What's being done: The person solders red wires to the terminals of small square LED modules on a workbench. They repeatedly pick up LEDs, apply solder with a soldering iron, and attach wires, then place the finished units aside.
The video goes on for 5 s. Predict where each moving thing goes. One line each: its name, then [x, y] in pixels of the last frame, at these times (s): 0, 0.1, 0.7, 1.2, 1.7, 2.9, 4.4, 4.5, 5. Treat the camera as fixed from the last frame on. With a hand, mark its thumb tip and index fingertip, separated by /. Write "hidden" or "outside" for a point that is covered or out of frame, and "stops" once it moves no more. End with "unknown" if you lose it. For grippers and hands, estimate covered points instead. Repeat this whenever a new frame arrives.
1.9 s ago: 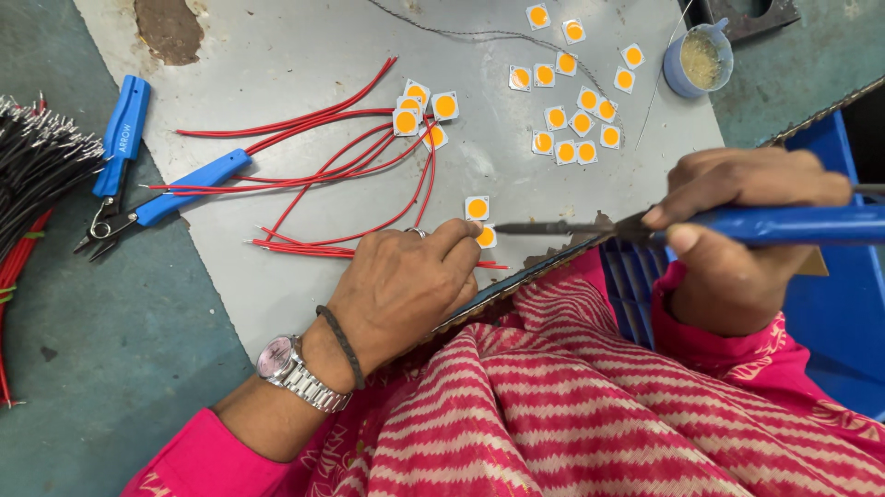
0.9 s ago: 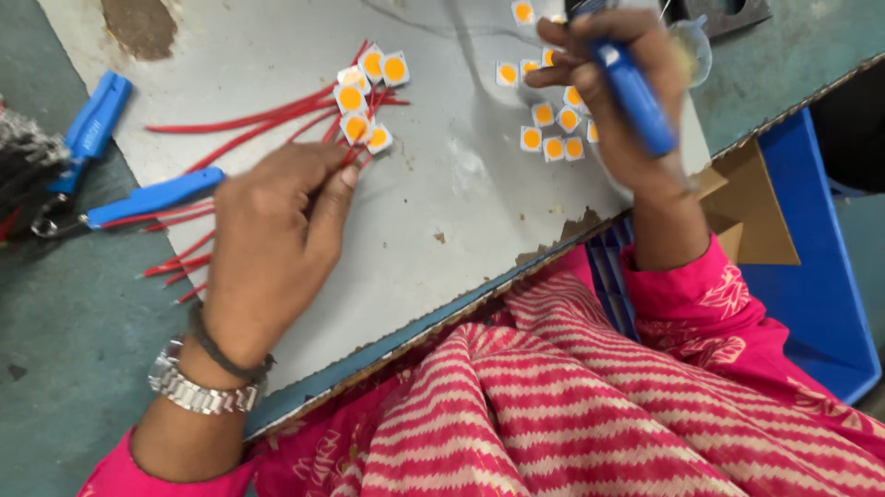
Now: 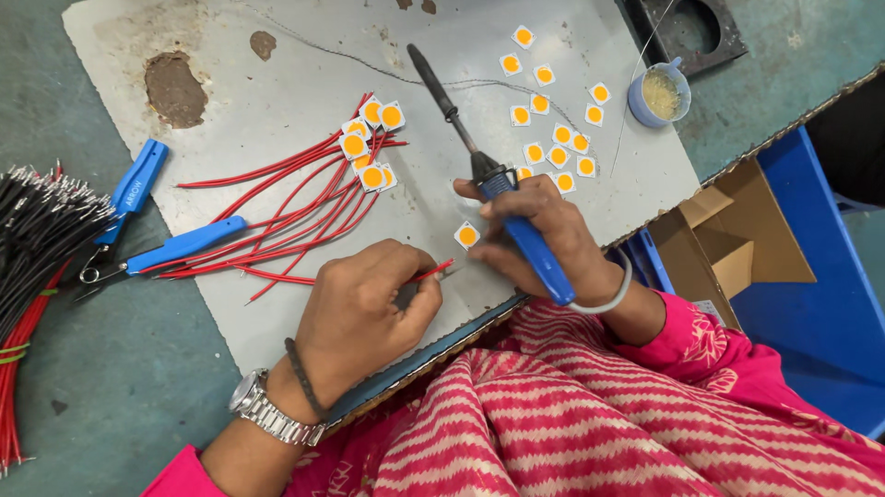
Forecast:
blue soldering iron: [498, 189] [505, 187] [494, 206] [616, 176] [653, 240] [647, 236] [545, 174] [542, 165] [520, 181]
square yellow LED module: [467, 236] [468, 235] [469, 249] [470, 244] [472, 240] [471, 242] [420, 147] stops
square yellow LED module: [523, 174] [523, 174] [523, 174] [523, 174] [523, 174] [523, 174] [493, 216] [495, 216] [487, 222]
single red wire: [346, 269] [346, 271] [365, 265] [365, 265] [365, 265] [365, 265] [347, 241] [351, 236] [380, 236]
left hand: [433, 278]/[427, 271] [438, 279]/[433, 270] [451, 292]/[443, 268] [454, 284]/[449, 261] [453, 278]/[450, 261] [457, 280]/[448, 269] [411, 220]/[407, 202] [411, 224]/[408, 200] [469, 242]/[460, 236]
right hand: [477, 247]/[494, 211] [484, 240]/[496, 210] [478, 262]/[488, 229] [635, 231]/[639, 156] [658, 235]/[653, 224] [617, 237]/[617, 224] [516, 218]/[533, 191] [504, 229]/[534, 190] [494, 240]/[516, 203]

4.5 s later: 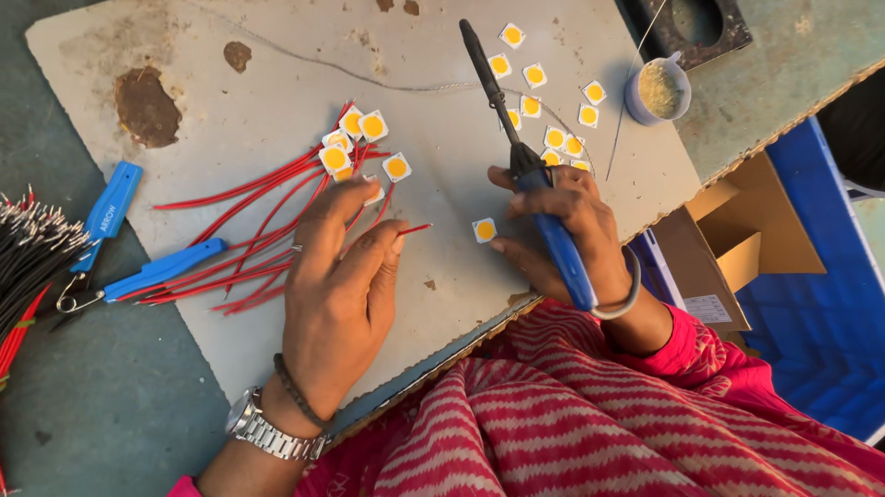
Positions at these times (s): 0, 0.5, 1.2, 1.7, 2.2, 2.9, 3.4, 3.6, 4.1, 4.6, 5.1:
blue soldering iron: [532, 179] [510, 195] [515, 190] [683, 229] [661, 235] [666, 239] [670, 233] [670, 233] [670, 237] [677, 230] [660, 194]
square yellow LED module: [485, 231] [480, 236] [482, 231] [481, 231] [480, 229] [481, 231] [481, 230] [482, 229] [482, 230] [482, 229] [391, 145]
single red wire: [332, 269] [364, 265] [366, 257] [365, 259] [362, 262] [362, 264] [362, 264] [363, 264] [361, 264] [362, 264] hidden
left hand: [397, 247]/[394, 222] [458, 260]/[450, 256] [461, 263]/[454, 253] [455, 262]/[456, 250] [454, 266]/[457, 255] [454, 264]/[459, 254] [459, 262]/[460, 254] [460, 262]/[461, 253] [460, 262]/[459, 255] [459, 265]/[464, 254] [361, 195]/[352, 181]
right hand: [495, 244]/[524, 207] [486, 255]/[506, 221] [491, 241]/[513, 212] [719, 224]/[718, 198] [644, 236]/[636, 220] [644, 237]/[636, 219] [652, 229]/[648, 213] [650, 234]/[644, 215] [645, 237]/[637, 217] [669, 230]/[658, 216] [699, 206]/[682, 208]

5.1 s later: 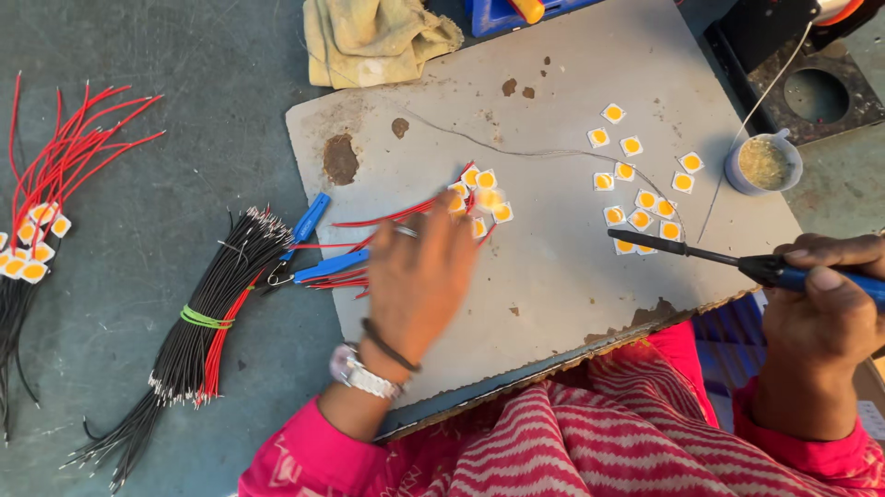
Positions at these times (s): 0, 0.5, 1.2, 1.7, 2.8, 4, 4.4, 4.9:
blue soldering iron: [774, 271] [770, 281] [760, 283] [738, 270] [757, 252] [718, 252] outside hidden
square yellow LED module: [502, 213] [502, 213] [502, 213] [506, 235] hidden hidden hidden hidden
square yellow LED module: [489, 199] [455, 210] [455, 210] [472, 230] hidden hidden hidden hidden
bunch of LED modules with red wires: [442, 210] [434, 221] [433, 226] [444, 232] hidden [569, 74] stops
bunch of loose red wires: hidden hidden hidden hidden [487, 185] [444, 162] [393, 164] [363, 189]
left hand: [461, 236]/[455, 224] [419, 228]/[405, 231] [479, 295]/[426, 256] [429, 268]/[427, 271] unknown
right hand: [824, 289]/[804, 288] [815, 297]/[798, 292] [802, 290]/[786, 288] [761, 273]/[751, 265] [803, 264]/[780, 250] [748, 257]/[731, 245] outside unknown

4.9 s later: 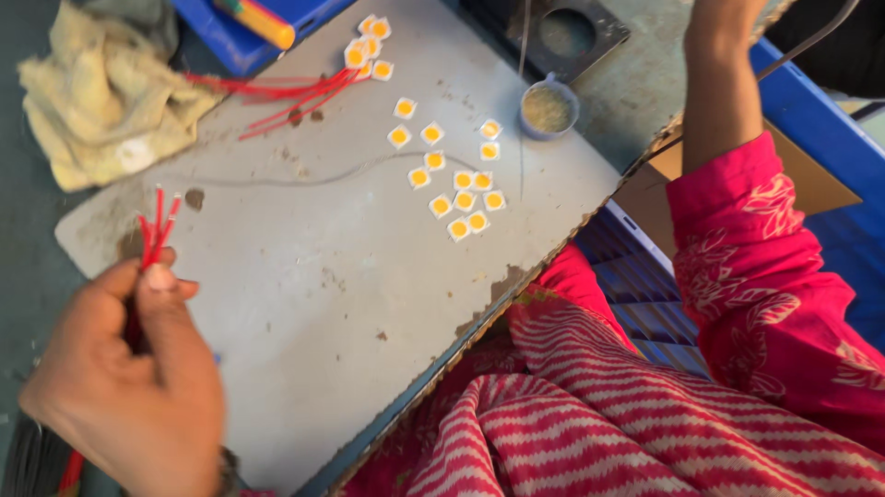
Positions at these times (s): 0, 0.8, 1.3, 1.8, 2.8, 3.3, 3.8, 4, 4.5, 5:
bunch of loose red wires: [149, 262] [456, 329] [454, 335] [469, 292] [444, 301] [442, 297] [454, 303] [449, 307] [451, 304] [461, 288]
left hand: [166, 300]/[173, 283] [451, 330]/[436, 321] [450, 337]/[435, 325] [462, 297]/[454, 290] [438, 311]/[423, 306] [438, 305]/[423, 307] [450, 306]/[438, 304] [447, 312]/[435, 310] [453, 303]/[441, 295] [462, 295]/[458, 285]

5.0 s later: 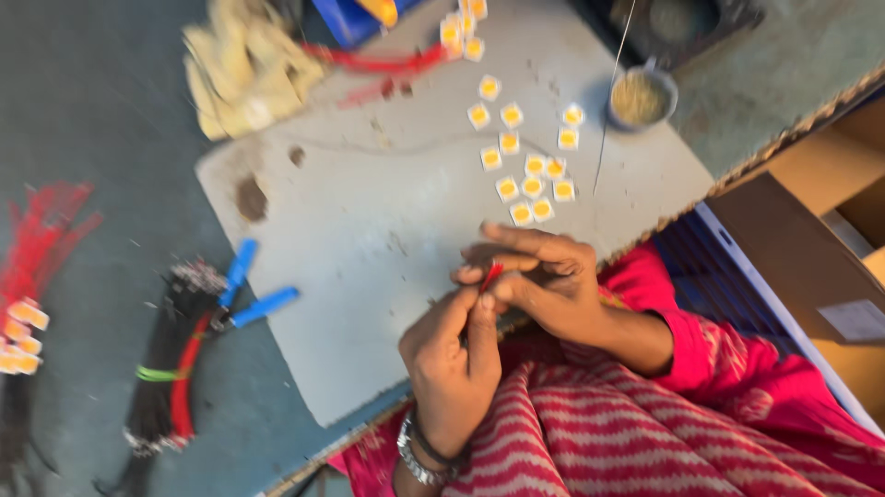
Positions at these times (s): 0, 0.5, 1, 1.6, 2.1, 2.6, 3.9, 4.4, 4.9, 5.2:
small blue flux cup: [642, 99] [642, 99] [642, 99] [631, 133] [585, 260] [568, 291] [566, 279] [560, 300] [565, 283] [571, 277]
bunch of loose red wires: [484, 286] [495, 311] [465, 343] [502, 327] [545, 319] [543, 329] [542, 320] stops
left hand: [486, 292]/[485, 281] [506, 318]/[512, 307] [465, 348]/[472, 340] [500, 328]/[509, 327] [544, 329]/[542, 336] [549, 325]/[541, 346] [545, 318]/[541, 337] [548, 321]/[547, 337] [545, 319]/[544, 338] [542, 319]/[539, 337]
right hand: [495, 286]/[483, 229] [505, 304]/[494, 293] [589, 188]/[657, 90] [593, 178]/[660, 56] [588, 290]/[647, 221] [584, 321]/[637, 266] [573, 309]/[641, 253] [561, 318]/[610, 275] [569, 308]/[639, 255] [574, 306]/[645, 246]

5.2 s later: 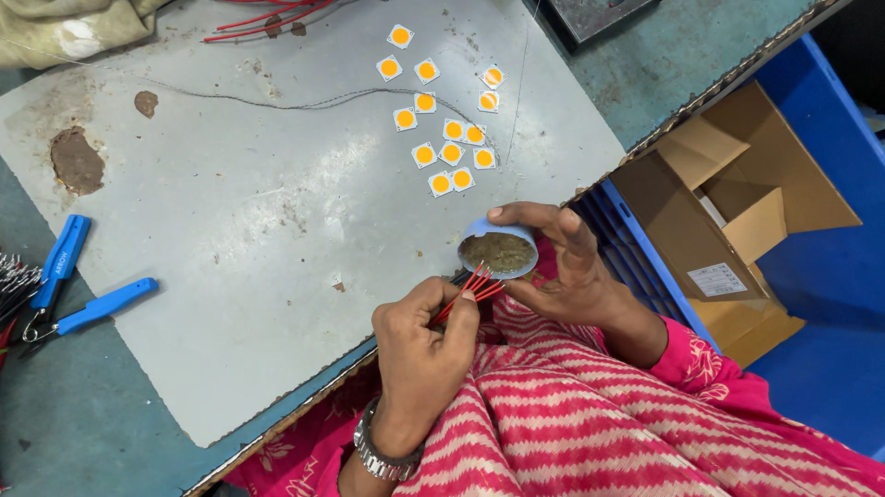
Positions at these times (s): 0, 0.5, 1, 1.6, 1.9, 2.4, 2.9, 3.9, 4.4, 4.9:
small blue flux cup: [498, 248] [486, 269] [482, 273] [489, 262] [491, 259] [479, 274] [485, 265] [492, 256] [485, 270] [488, 261]
right hand: [495, 280]/[569, 214] [485, 298]/[562, 237] [480, 302]/[559, 245] [486, 292]/[563, 231] [489, 289]/[567, 227] [477, 301]/[558, 246] [484, 294]/[564, 234] [487, 289]/[566, 224] [483, 297]/[561, 238] [486, 291]/[564, 229]

